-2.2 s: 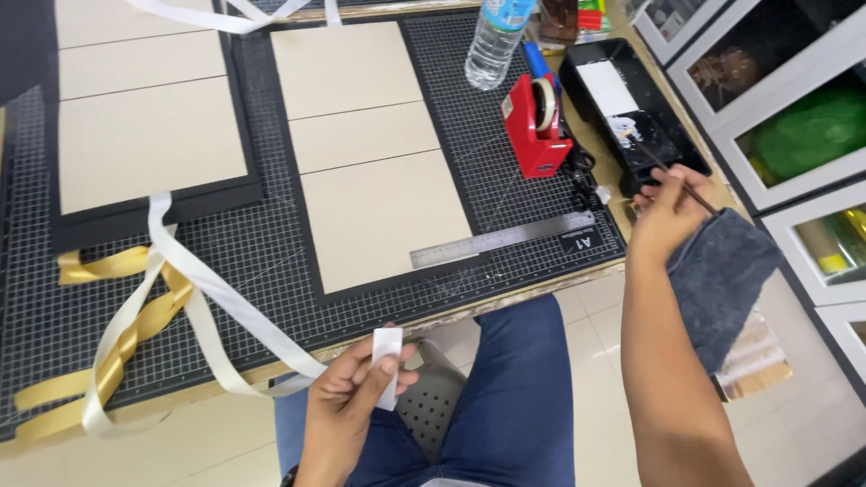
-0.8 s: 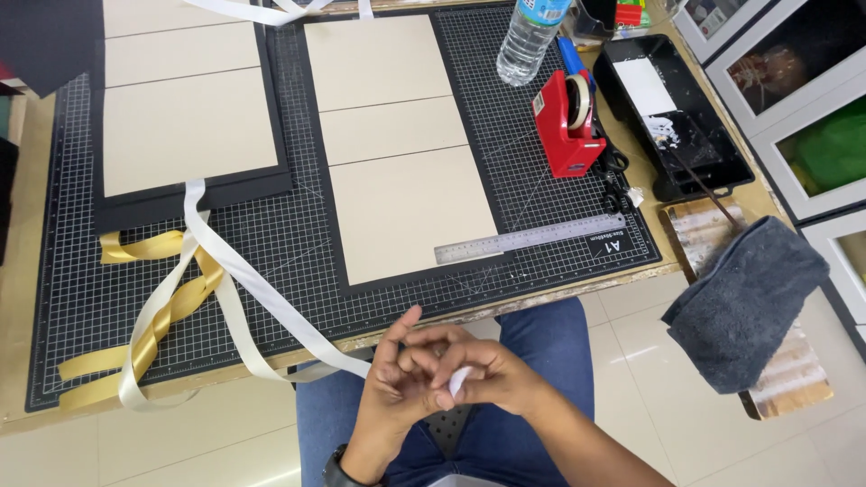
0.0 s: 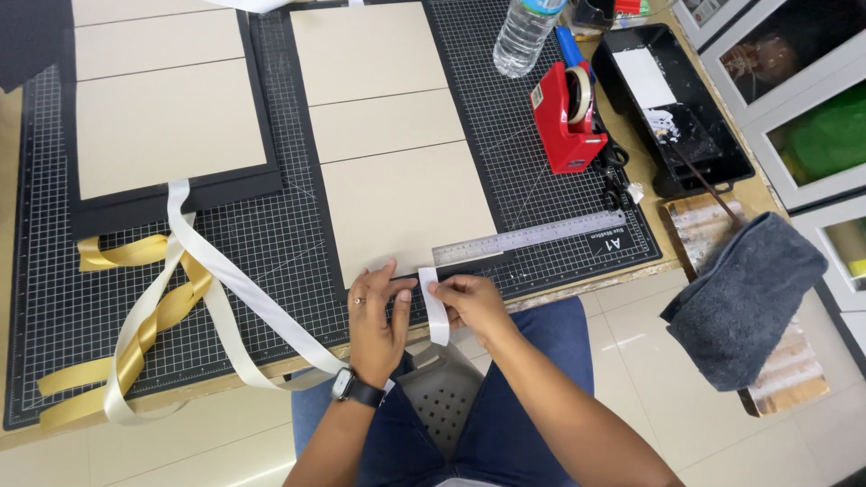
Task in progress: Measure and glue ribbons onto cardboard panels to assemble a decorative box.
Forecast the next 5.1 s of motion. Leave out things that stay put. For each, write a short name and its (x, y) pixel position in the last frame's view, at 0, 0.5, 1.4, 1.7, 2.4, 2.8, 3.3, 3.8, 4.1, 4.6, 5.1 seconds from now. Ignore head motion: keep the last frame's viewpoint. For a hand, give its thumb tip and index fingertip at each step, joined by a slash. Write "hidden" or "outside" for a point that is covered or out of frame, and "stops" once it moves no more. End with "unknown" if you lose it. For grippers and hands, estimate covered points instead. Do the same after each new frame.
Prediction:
left hand: (405, 292)/(394, 261) (406, 292)/(398, 261) (404, 290)/(396, 258) (406, 292)/(400, 258) (420, 293)/(416, 257) (418, 293)/(417, 258) (417, 294)/(416, 257) (416, 293)/(415, 256) (416, 293)/(415, 256) (401, 296)/(395, 262) (397, 295)/(390, 261)
right hand: (432, 289)/(430, 295) (432, 286)/(433, 293) (430, 285)/(434, 293) (429, 284)/(434, 293) (429, 284)/(435, 294) (428, 284)/(436, 293) (428, 285)/(438, 293) (448, 301)/(455, 297) (462, 299)/(462, 291) (447, 295)/(441, 289) (441, 309)/(437, 311)

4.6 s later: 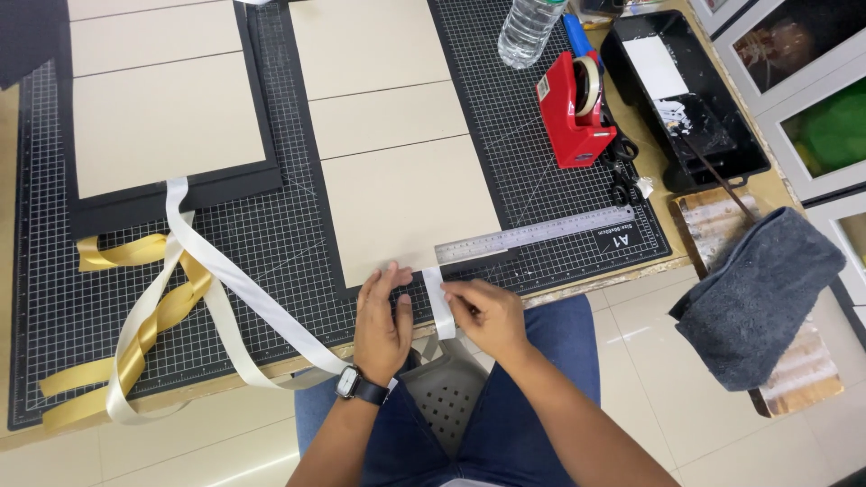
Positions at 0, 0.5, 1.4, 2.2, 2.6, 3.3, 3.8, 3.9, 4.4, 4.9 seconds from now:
left hand: (402, 296)/(395, 262) (398, 295)/(390, 261) (396, 297)/(392, 263) (399, 296)/(396, 263) (397, 297)/(394, 263) (415, 308)/(418, 276) (407, 299)/(408, 267) (406, 300)/(407, 268) (404, 302)/(406, 271) (403, 302)/(397, 267)
right hand: (449, 295)/(442, 289) (443, 309)/(439, 311) (454, 316)/(448, 308) (447, 277)/(438, 275) (460, 269)/(448, 260) (570, 228)/(564, 217) (628, 192)/(624, 182) (628, 173)/(625, 164) (594, 110)/(589, 117) (603, 121)/(611, 126)

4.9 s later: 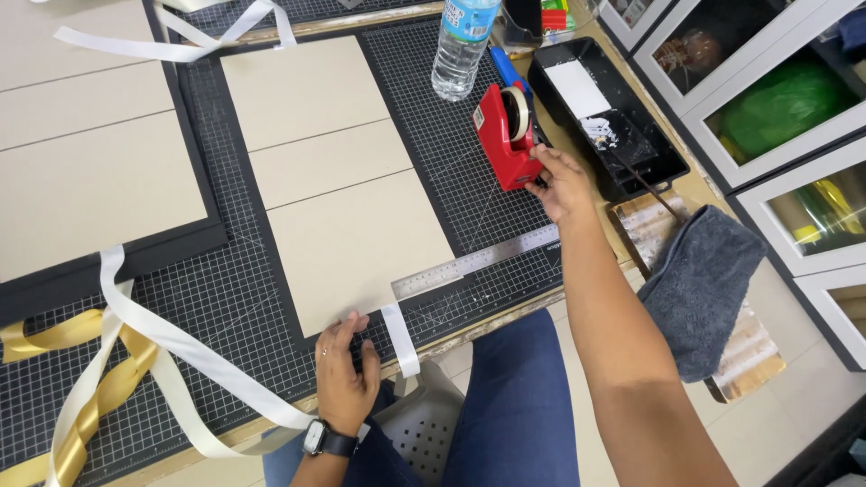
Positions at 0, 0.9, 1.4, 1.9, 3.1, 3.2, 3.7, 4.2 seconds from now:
piece of clear tape: hidden hidden hidden (535, 169) (461, 265) (484, 261) (497, 251) (412, 261)
left hand: (365, 345)/(353, 312) (361, 344)/(352, 312) (361, 344)/(353, 312) (359, 345)/(352, 313) (360, 369)/(351, 335) (373, 393)/(368, 359) (341, 369)/(318, 335) (386, 377)/(382, 344)
right hand: (535, 148)/(543, 152) (535, 167)/(543, 170) (535, 169)/(547, 177) (536, 171)/(541, 177) (459, 299)/(463, 259) (472, 299)/(484, 261) (472, 295)/(500, 251) (407, 308)/(411, 261)

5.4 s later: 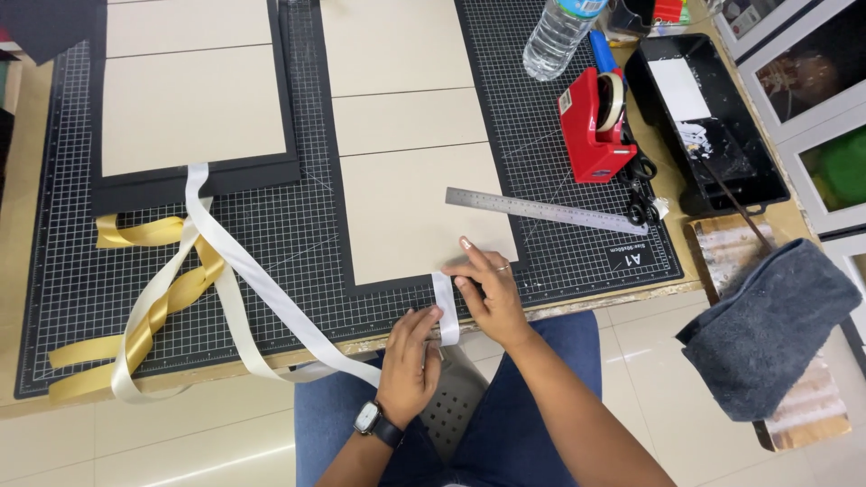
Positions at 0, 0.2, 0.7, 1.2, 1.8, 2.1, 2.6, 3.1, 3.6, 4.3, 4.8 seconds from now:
piece of clear tape: (464, 242) (461, 241) (490, 242) (492, 263) (488, 265) (495, 256) (486, 332) (471, 320) (444, 272) (439, 288) (440, 275)
left hand: (429, 345)/(436, 312) (429, 345)/(436, 313) (423, 342)/(429, 310) (415, 333)/(417, 298) (415, 335)/(418, 301) (413, 335)/(411, 296) (437, 316)/(445, 289) (441, 331)/(441, 329) (423, 319)/(425, 318) (418, 294)/(421, 297) (422, 275)/(420, 276)
right hand: (456, 281)/(459, 242) (455, 281)/(458, 243) (460, 289)/(489, 243) (461, 310)/(490, 262) (460, 312)/(484, 265) (477, 300)/(492, 258) (490, 332)/(451, 330) (484, 312)/(448, 321) (466, 279)/(437, 283) (452, 289)/(452, 286) (453, 273)/(454, 268)

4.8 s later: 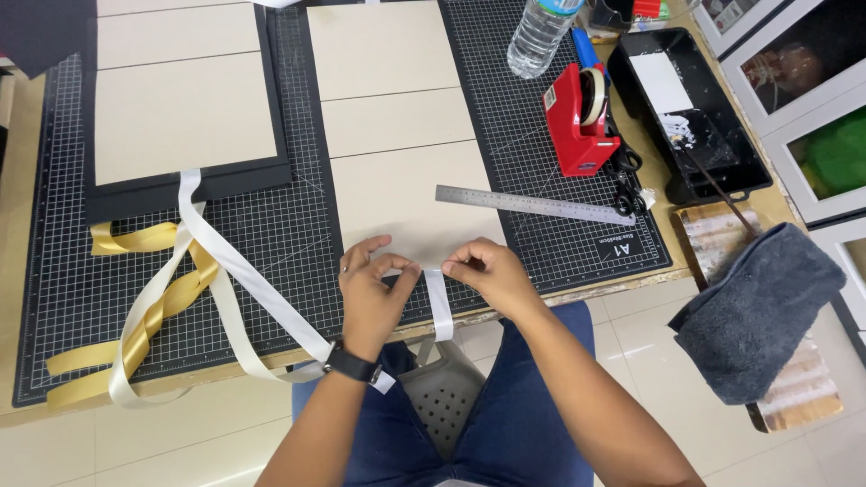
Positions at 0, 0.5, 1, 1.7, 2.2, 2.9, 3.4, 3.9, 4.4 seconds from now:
left hand: (413, 269)/(412, 271) (414, 270)/(409, 272) (414, 273)/(410, 274) (413, 276)/(404, 274) (420, 270)/(398, 272) (410, 267)/(389, 259) (401, 263)/(376, 239) (397, 263)/(368, 232) (388, 265)/(370, 238)
right hand: (445, 267)/(446, 262) (445, 264)/(446, 260) (445, 265)/(445, 261) (444, 266)/(445, 262) (443, 267)/(458, 240) (446, 264)/(462, 236) (444, 262)/(463, 235) (436, 273)/(460, 234) (545, 217)/(549, 208)

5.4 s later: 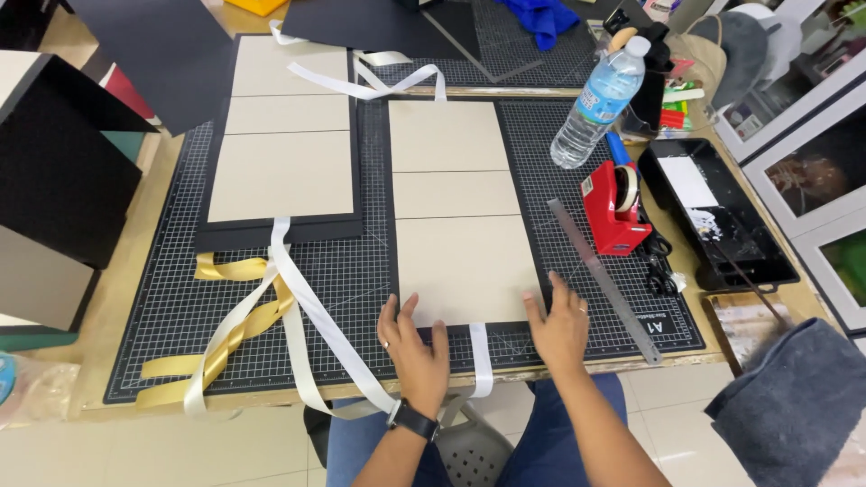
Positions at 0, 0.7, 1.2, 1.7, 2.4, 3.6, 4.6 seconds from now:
white satin ribbon: (482, 360) (470, 366) (410, 383) (368, 381) hidden hidden (284, 293)
black-backed cardboard cover panel: (457, 210) (464, 225) (433, 231) (372, 225) (449, 223) hidden (282, 154)
left hand: (435, 323)/(418, 300) (384, 286)/(362, 273) (335, 287)/(301, 263) (285, 294)/(241, 277) (503, 319)/(493, 310) (131, 404)/(154, 353) (182, 400)/(212, 360)
right hand: (529, 297)/(554, 274) (552, 298)/(565, 290) (503, 332)/(513, 318) (452, 295)/(473, 274) (388, 181)/(420, 188) unknown

